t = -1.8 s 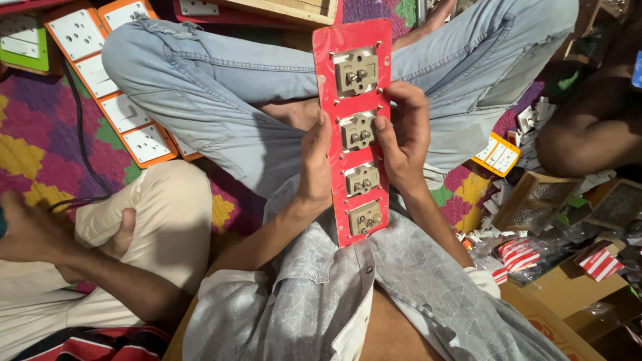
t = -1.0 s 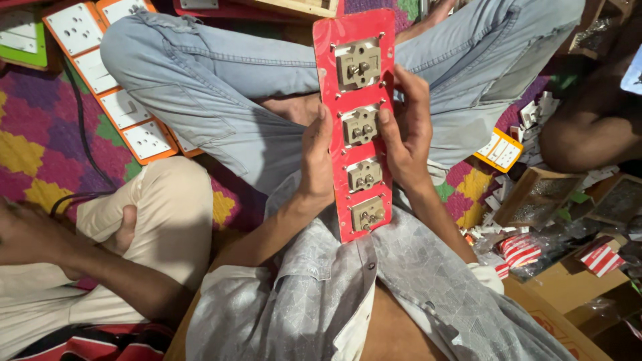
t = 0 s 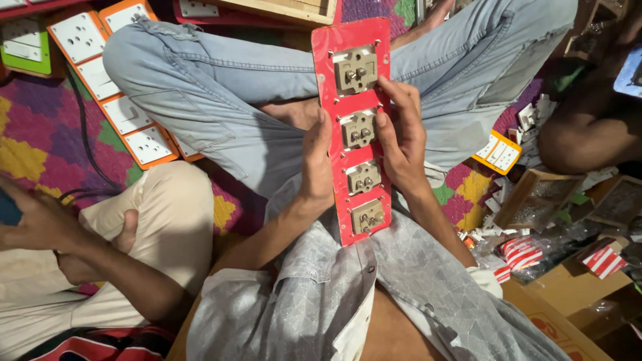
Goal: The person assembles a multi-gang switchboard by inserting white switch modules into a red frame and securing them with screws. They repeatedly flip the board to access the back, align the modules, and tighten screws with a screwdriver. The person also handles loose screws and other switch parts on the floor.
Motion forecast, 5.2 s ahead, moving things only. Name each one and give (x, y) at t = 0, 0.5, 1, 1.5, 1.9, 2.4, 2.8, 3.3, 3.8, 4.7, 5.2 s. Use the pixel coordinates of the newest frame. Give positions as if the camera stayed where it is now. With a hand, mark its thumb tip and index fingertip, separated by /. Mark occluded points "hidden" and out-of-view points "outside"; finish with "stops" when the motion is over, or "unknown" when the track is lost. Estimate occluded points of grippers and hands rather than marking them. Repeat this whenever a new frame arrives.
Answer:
red switchboard frame: (357, 131) (357, 131) (356, 130) (357, 131) (358, 132) (355, 131) (368, 131) (371, 135) (371, 137) (364, 126) (364, 123)
white switch module with grey back: (355, 71) (355, 71) (351, 68) (353, 71) (355, 73) (351, 71) (370, 73) (375, 79) (375, 80) (362, 66) (365, 64)
left hand: (318, 112)/(357, 101) (317, 113)/(357, 100) (315, 112)/(358, 96) (320, 112)/(357, 99) (320, 113)/(356, 102) (308, 108)/(356, 93) (324, 109)/(374, 97) (326, 114)/(364, 92) (330, 116)/(360, 86) (343, 98)/(334, 60) (349, 72)/(328, 41)
right hand: (376, 114)/(382, 79) (378, 113)/(388, 78) (378, 111)/(388, 78) (376, 93)/(386, 84) (407, 67)/(410, 65) unknown

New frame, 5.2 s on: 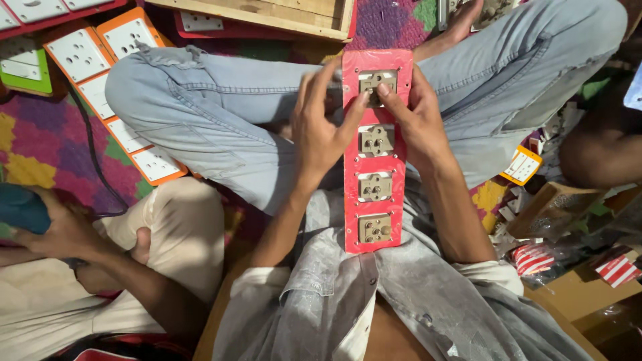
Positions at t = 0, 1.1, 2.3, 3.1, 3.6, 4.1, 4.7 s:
red switchboard frame: (375, 148) (371, 145) (373, 146) (330, 151) (338, 145) (345, 147) (349, 99)
white switch module with grey back: (377, 88) (369, 85) (372, 68) (424, 9) hidden hidden hidden
left hand: (361, 97)/(340, 65) (363, 72)/(370, 52) (360, 79)/(368, 64) (269, 120)/(321, 83) (289, 111)/(350, 83) (317, 109)/(345, 96) (334, 116)/(327, 89)
right hand: (382, 86)/(381, 62) (375, 74)/(369, 57) (407, 63)/(375, 66) (433, 2)/(437, 6) outside unknown

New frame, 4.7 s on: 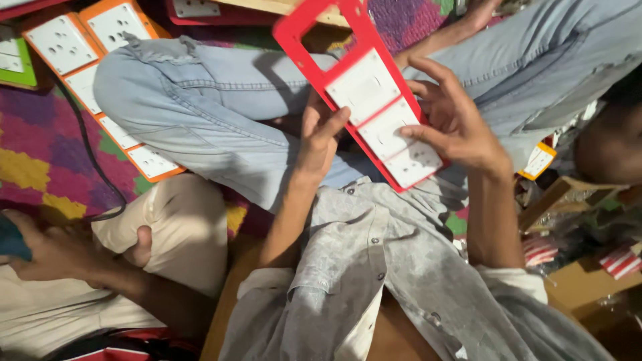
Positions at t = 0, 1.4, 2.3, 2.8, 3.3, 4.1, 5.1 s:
red switchboard frame: (363, 92) (317, 100) (215, 86) (189, 84) (196, 108) (190, 95) (243, 107)
left hand: (346, 110)/(337, 79) (291, 74)/(288, 85) (148, 72)/(158, 99) (117, 71)/(126, 118) (123, 102)/(133, 145) (119, 94)/(133, 145) (163, 108)/(169, 118)
right hand: (402, 131)/(408, 60) (370, 152)/(354, 122) (381, 87)/(395, 88) (346, 69)/(347, 70) (336, 28)/(351, 1) (344, 16)/outside (489, 20)/(486, 17)

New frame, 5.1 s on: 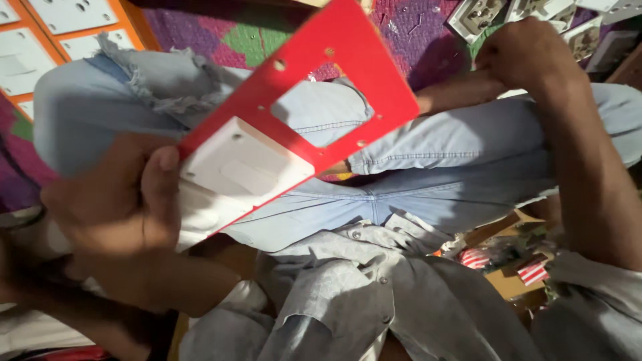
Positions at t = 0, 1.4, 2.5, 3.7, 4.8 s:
red switchboard frame: (263, 145) (230, 113) (232, 121) (229, 116) (235, 125)
left hand: (165, 142)/(167, 150) (138, 101)/(135, 132) (145, 99)/(151, 130) (138, 103)/(142, 124) (144, 115)/(148, 135)
right hand: (485, 59)/(483, 55) outside outside outside (330, 68)/(318, 48)

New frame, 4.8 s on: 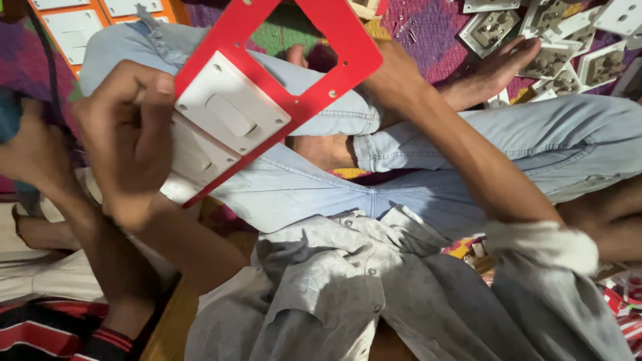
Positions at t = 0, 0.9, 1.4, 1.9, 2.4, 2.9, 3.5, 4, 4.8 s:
red switchboard frame: (241, 95) (233, 88) (242, 81) (337, 144) (403, 164) (410, 157) (402, 150) (403, 148) (409, 151)
white rocker switch module: hidden hidden hidden hidden hidden outside (513, 136) (538, 172) hidden
left hand: (163, 72)/(166, 94) (158, 74)/(160, 95) (199, 68)/(182, 65) (361, 178)/(323, 115) (404, 187)/(438, 141) (407, 183)/(448, 133) (407, 181)/(441, 128) (407, 173)/(452, 121) (408, 172)/(451, 122)
right hand: (346, 68)/(337, 50) (305, 61)/(311, 50) (396, 36)/(392, 22) (445, 117)/(431, 100) (486, 57)/(496, 44) outside (503, 155)/(527, 106) (520, 184)/(545, 152) (467, 52)/(505, 27)

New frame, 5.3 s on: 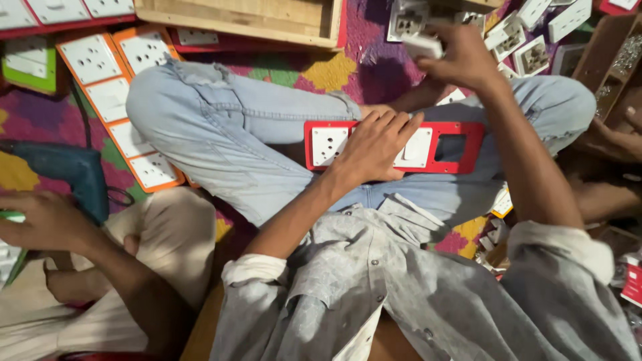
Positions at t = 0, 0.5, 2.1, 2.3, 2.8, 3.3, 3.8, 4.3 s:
red switchboard frame: (393, 146) (371, 134) stops
white socket module: (423, 46) (482, 136) (432, 128) (427, 131) (431, 129) stops
small metal screw: hidden hidden hidden hidden hidden hidden (414, 56) (438, 106)
left hand: (398, 173)/(419, 113) (384, 165)/(406, 96) (258, 64)/(278, 61) (271, 60)/(285, 56) (392, 165)/(397, 109) (386, 158)/(399, 109) (386, 150)/(407, 106) (389, 158)/(405, 108)
right hand: (417, 65)/(423, 32) (502, 139)/(481, 125) (424, 146)/(452, 121) (423, 157)/(427, 115) (431, 96)/(432, 83) (377, 61)/(383, 54) (419, 66)/(424, 68) (450, 112)/(447, 105)

